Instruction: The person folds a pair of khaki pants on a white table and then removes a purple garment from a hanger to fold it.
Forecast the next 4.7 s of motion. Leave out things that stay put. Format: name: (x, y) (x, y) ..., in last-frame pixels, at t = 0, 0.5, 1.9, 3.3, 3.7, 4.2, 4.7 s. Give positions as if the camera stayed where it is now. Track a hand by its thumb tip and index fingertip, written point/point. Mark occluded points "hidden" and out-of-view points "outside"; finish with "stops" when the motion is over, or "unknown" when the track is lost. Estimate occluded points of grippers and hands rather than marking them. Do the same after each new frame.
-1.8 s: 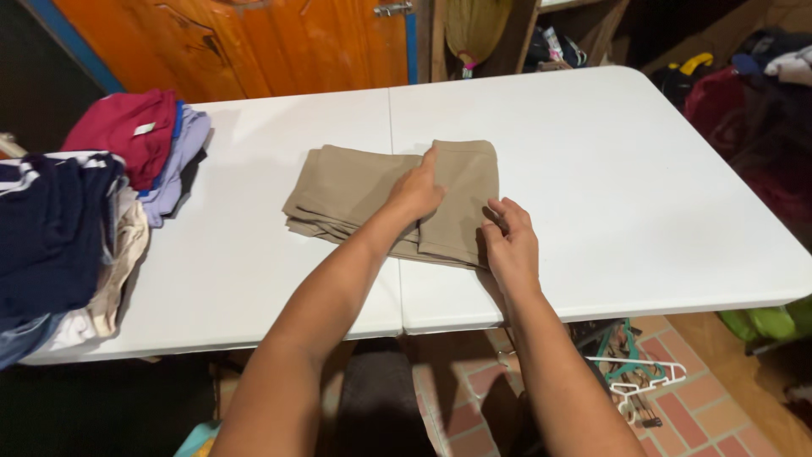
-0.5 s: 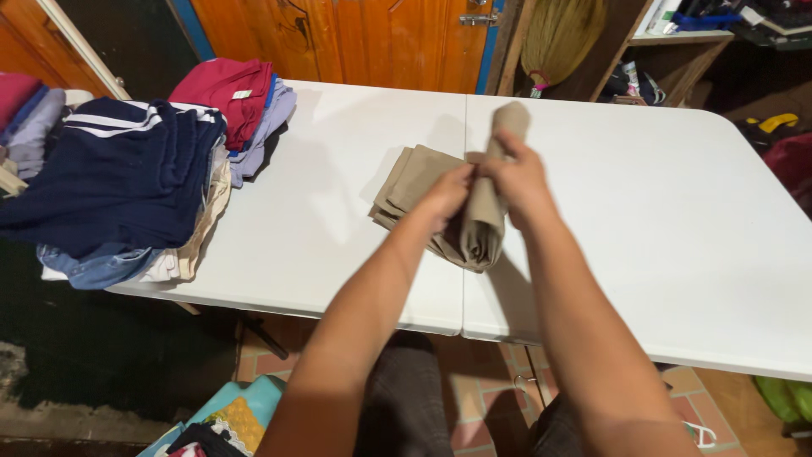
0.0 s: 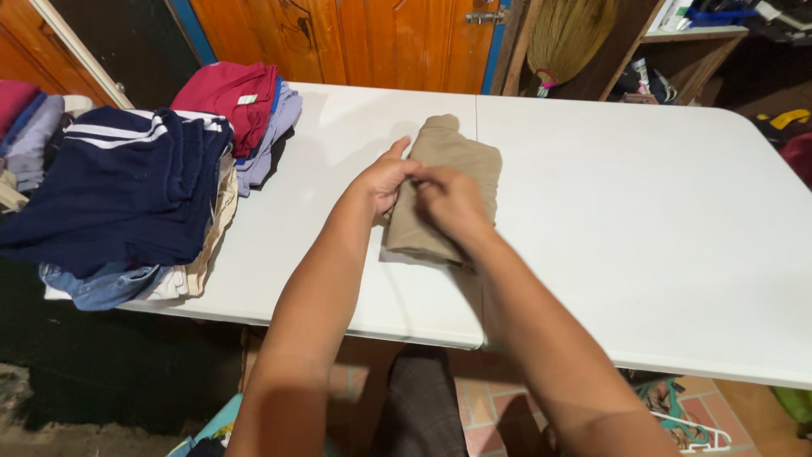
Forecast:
khaki pants: (441, 190) (452, 190) (445, 196) (457, 244) (459, 234) (465, 240) (455, 254)
left hand: (420, 164)/(409, 139) (432, 152)/(431, 110) (420, 175)/(417, 158) (430, 200)/(435, 175) (398, 215)/(373, 188) (399, 208)/(390, 188) (394, 259)/(351, 232)
right hand: (428, 191)/(420, 169) (424, 208)/(427, 187) (455, 210)/(454, 189) (465, 270)/(477, 231) (453, 294)/(451, 247) (464, 300)/(458, 271) (495, 222)/(521, 190)

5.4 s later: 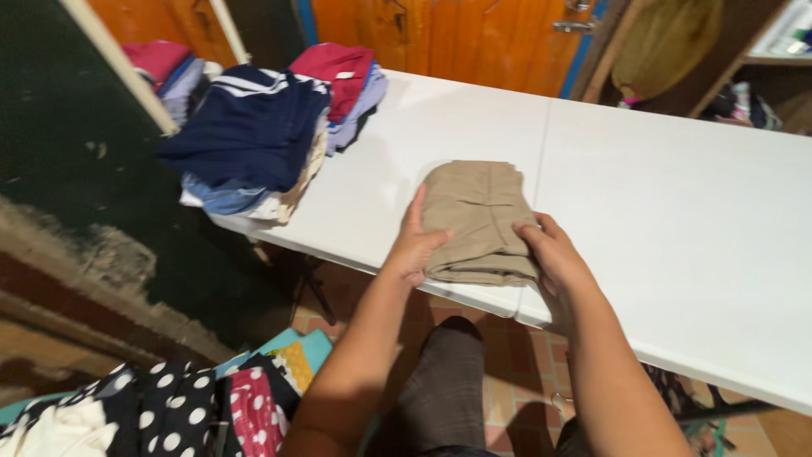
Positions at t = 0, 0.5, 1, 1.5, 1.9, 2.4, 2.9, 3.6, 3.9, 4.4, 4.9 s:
khaki pants: (477, 222) (410, 194) (175, 9) (194, 68) (205, 82) (225, 89) (243, 99) (243, 99) hidden hidden hidden
left hand: (451, 233)/(424, 183) (399, 213)/(379, 152) (171, 51)/outside (200, 50)/(198, 26) (272, 70)/(266, 46) (287, 78)/(278, 48) (447, 163)/(456, 120) (695, 322)/(749, 281) (716, 339)/(791, 310) (702, 326)/(764, 305) (729, 320)/(772, 287)
right hand: (516, 224)/(517, 217) (465, 198)/(469, 172) (261, 55)/(259, 22) (228, 84)/(248, 62) (242, 132)/(256, 93) (320, 188)/(325, 146) (439, 211)/(459, 175) (718, 315)/(777, 294) (748, 326)/(804, 312) (746, 323)/(784, 304) (771, 306)/(799, 278)

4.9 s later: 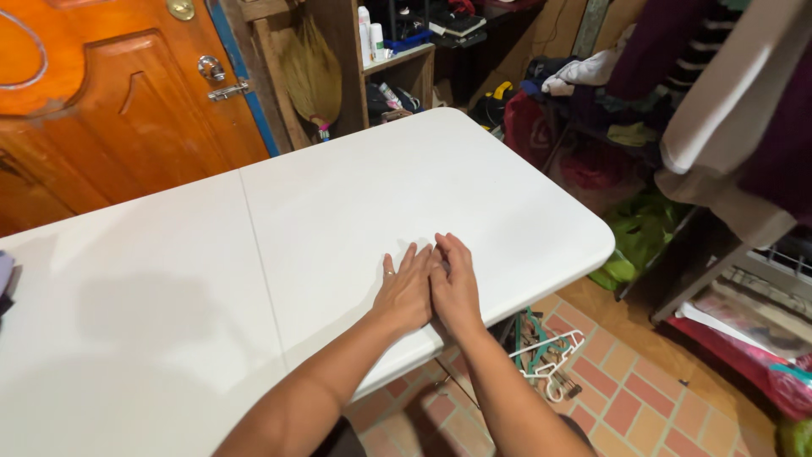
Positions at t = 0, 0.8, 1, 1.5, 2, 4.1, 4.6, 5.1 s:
purple drawstring sweatpants: (777, 140) (777, 140) (777, 140) (777, 140) (777, 140) hidden hidden outside
left hand: (431, 287)/(436, 246) (595, 106)/(605, 52) (743, 56)/outside outside outside unknown
right hand: (438, 263)/(438, 235) (624, 56)/(626, 18) outside outside outside unknown

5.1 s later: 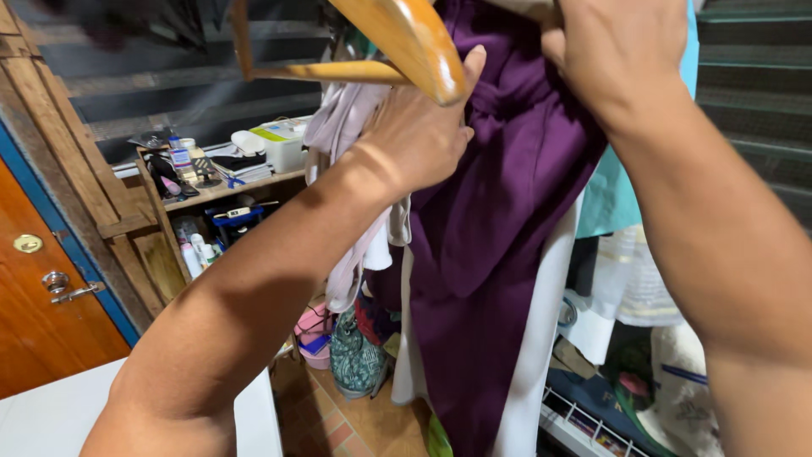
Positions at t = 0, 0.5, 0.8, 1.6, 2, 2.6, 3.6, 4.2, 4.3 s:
purple drawstring sweatpants: (495, 216) (498, 256) (468, 335) (304, 443) (226, 455) outside (198, 456) (98, 432) (95, 426)
pale wooden clip hanger: (527, 8) (519, 124) (496, 227) (311, 339) (267, 356) (379, 387) (246, 355) (174, 310) (170, 305)
left hand: (466, 128)/(474, 46) (467, 147)/(466, 43) (451, 230)/(453, 143) (261, 364)/(271, 310) (217, 386)/(220, 343) (333, 374)/(341, 322) (217, 368)/(188, 294) (118, 328)/(119, 268) (107, 324)/(109, 265)
right hand: (568, 40)/(581, 22) (559, 164)/(571, 136) (548, 260)/(549, 231) (375, 350)/(362, 308) (336, 372)/(324, 332) (427, 410)/(430, 379) (326, 370)/(322, 324) (274, 321)/(278, 287) (279, 305)/(278, 279)

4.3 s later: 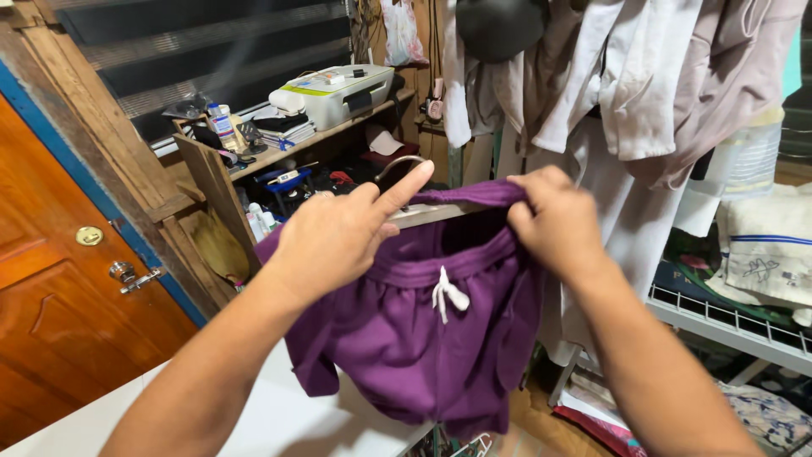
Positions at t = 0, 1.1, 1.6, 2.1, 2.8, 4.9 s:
purple drawstring sweatpants: (419, 317) (370, 341) (371, 339) (337, 276) (331, 170) (237, 343)
pale wooden clip hanger: (434, 212) (401, 204) (407, 223) (421, 194) hidden hidden
left hand: (393, 233)/(423, 166) (345, 241)/(358, 177) (324, 236)/(350, 189) (243, 138)/(223, 81) outside unknown
right hand: (517, 201)/(513, 178) (471, 211)/(456, 159) (496, 178)/(496, 170) (571, 153)/(559, 148) unknown

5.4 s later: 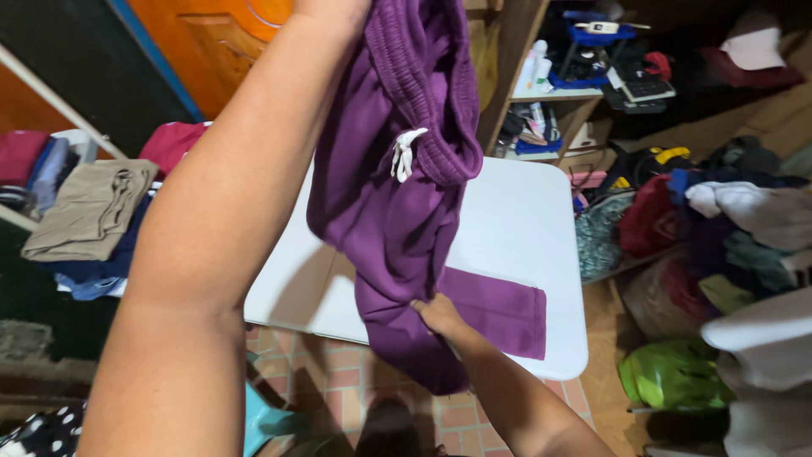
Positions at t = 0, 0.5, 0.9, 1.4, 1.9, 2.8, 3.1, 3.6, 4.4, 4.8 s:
purple drawstring sweatpants: (400, 203) (394, 166) (394, 191) (404, 219) (406, 221) (389, 225) (356, 238) (359, 255) (342, 269) (350, 267)
right hand: (413, 300)/(421, 292) (463, 179)/(467, 171) (424, 195)/(426, 180) (425, 195)/(426, 185) (423, 201)/(425, 189) (456, 211)/(462, 191) (369, 228)/(381, 208) (379, 265)/(379, 245) (329, 284)/(339, 243) (337, 278)/(343, 246)

